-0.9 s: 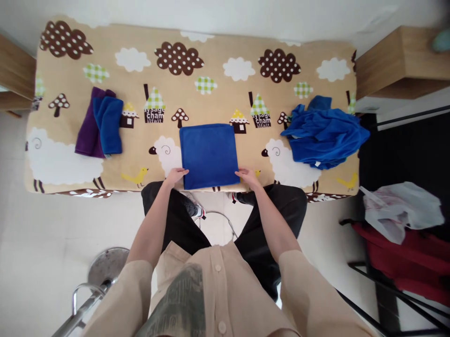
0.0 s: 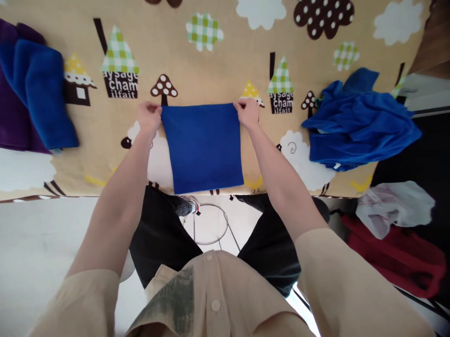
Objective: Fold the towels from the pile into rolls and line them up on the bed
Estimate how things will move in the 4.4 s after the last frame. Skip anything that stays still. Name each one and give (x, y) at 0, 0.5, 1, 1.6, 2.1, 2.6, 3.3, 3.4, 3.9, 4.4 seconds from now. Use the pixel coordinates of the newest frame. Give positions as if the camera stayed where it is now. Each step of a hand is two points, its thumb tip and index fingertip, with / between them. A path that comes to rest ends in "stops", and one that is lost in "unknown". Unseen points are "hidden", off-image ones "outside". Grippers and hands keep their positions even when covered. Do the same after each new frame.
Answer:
blue towel: (204, 147) (206, 147) (207, 135) (207, 133) (207, 142) (210, 161) (209, 151) (210, 152) (209, 158) (210, 156)
left hand: (166, 104)/(161, 108) (172, 115)/(165, 110) (200, 120)/(199, 105) (198, 163)/(193, 149) (174, 177)/(172, 175) (173, 193)/(174, 186) (177, 183)/(175, 179) (178, 182)/(176, 179) (177, 181)/(174, 181) (178, 177)/(176, 180)
right hand: (232, 100)/(233, 108) (232, 110)/(237, 108) (215, 122)/(216, 107) (217, 155)/(219, 142) (237, 173)/(239, 171) (239, 189)/(240, 186) (238, 183)/(238, 181) (237, 180)/(238, 179) (238, 180)/(239, 180) (239, 176)/(240, 179)

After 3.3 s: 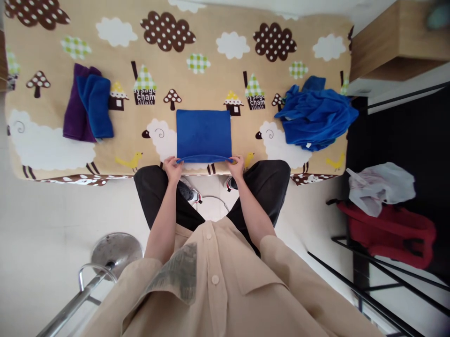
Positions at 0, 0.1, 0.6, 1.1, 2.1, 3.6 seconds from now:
left hand: (181, 161)/(180, 159) (182, 160)/(180, 158) (181, 161)/(179, 161) (182, 160)/(181, 162) (195, 169)/(197, 159) (184, 160)/(183, 156)
right hand: (228, 161)/(229, 159) (227, 158)/(228, 157) (229, 158)/(230, 160) (230, 158)/(231, 161) (219, 164)/(217, 157) (229, 157)/(231, 155)

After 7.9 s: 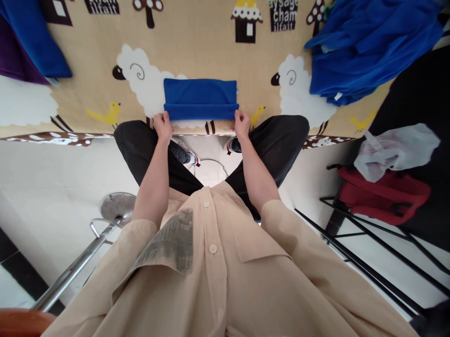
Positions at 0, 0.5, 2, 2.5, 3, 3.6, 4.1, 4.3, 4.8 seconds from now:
blue towel: hidden (201, 99) (200, 101) (200, 104) (200, 105) (190, 98) (74, 42) (25, 32) (40, 56)

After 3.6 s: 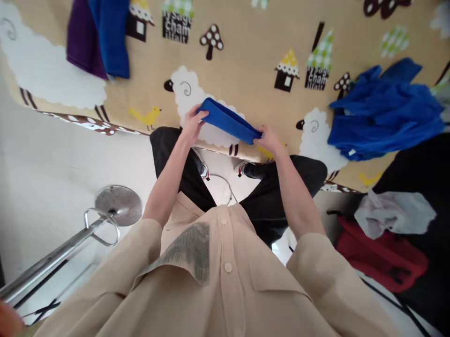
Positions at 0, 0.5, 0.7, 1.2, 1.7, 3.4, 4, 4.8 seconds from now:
blue towel: (229, 121) (158, 58) (119, 40) (118, 57) (110, 18) (125, 32) stops
blue towel: hidden hidden hidden hidden hidden (304, 128) (233, 196) (106, 179)
left hand: (209, 109)/(207, 106) (143, 50)/(136, 34) (93, 18)/outside (103, 37)/(89, 8) (136, 68)/(122, 35) (202, 172)/(200, 149) (206, 190)/(214, 183) unknown

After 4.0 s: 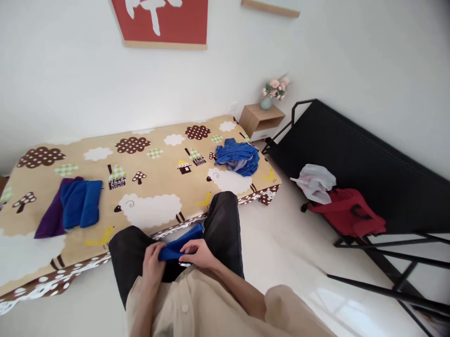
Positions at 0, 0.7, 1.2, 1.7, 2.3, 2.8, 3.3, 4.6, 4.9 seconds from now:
blue towel: (180, 245) (62, 304) (79, 278) (125, 218) (156, 203) (151, 175) (164, 192) (169, 201) (169, 201)
right hand: (177, 260)/(180, 253) (191, 262)/(182, 261) (196, 214)/(193, 215) (227, 171)/(228, 171) (221, 164)/(222, 163) (218, 164)/(219, 164) (218, 192)/(217, 194) (208, 178)/(206, 175) (208, 172)/(207, 169)

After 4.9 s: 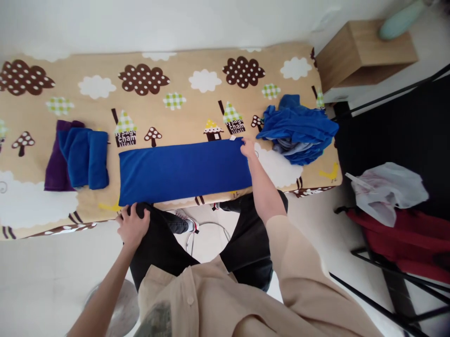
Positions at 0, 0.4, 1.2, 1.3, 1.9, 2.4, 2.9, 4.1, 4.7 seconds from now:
blue towel: (186, 171) (185, 171) (183, 170) (182, 172) (182, 170) (182, 170) (180, 171) (195, 173) (195, 173)
left hand: (146, 207)/(136, 203) (146, 207)/(136, 203) (146, 207)/(136, 202) (146, 207)/(136, 203) (147, 205)/(137, 201) (146, 205)/(137, 202) (147, 205)/(138, 201) (151, 202)/(148, 193) (142, 156)/(131, 148)
right hand: (242, 145)/(240, 139) (202, 167)/(201, 156) (193, 165)/(192, 154) (185, 171)/(182, 161) (216, 161)/(216, 151) (237, 148)/(242, 142) (232, 154)/(236, 146) (203, 181)/(207, 170) (203, 181)/(207, 171)

